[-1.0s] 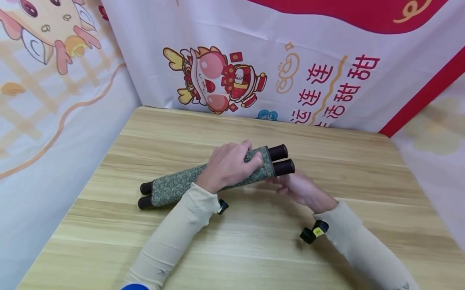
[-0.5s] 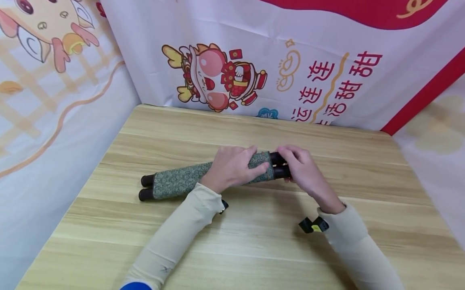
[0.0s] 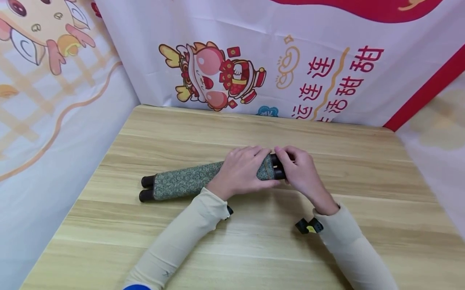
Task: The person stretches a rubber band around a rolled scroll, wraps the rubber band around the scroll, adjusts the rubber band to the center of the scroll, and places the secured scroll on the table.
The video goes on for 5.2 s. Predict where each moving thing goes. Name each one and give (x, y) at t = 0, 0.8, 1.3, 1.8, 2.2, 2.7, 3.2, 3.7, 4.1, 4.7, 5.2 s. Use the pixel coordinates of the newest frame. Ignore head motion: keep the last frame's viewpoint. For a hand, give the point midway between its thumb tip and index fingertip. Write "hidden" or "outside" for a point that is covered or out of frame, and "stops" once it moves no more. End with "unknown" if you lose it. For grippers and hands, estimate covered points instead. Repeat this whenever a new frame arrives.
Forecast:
rolled green scroll with dark ends: (216, 176) (222, 172) (222, 171) (226, 168) (230, 167) (229, 167) (235, 165) (241, 161) (242, 160) (246, 158) (248, 157)
thin rubber band: hidden (267, 163) (267, 163) (265, 162) (264, 160) (262, 162) (264, 160) (258, 158) (255, 157) (254, 156) (250, 156)
left hand: (271, 167) (270, 165) (276, 163) (272, 162) (265, 162) (268, 161) (269, 159) (261, 158) (262, 158) (257, 158) (257, 156)
right hand: (271, 152) (279, 149) (280, 147) (284, 145) (286, 144) (287, 143) (292, 141) (298, 139) (299, 138) (303, 136) (305, 136)

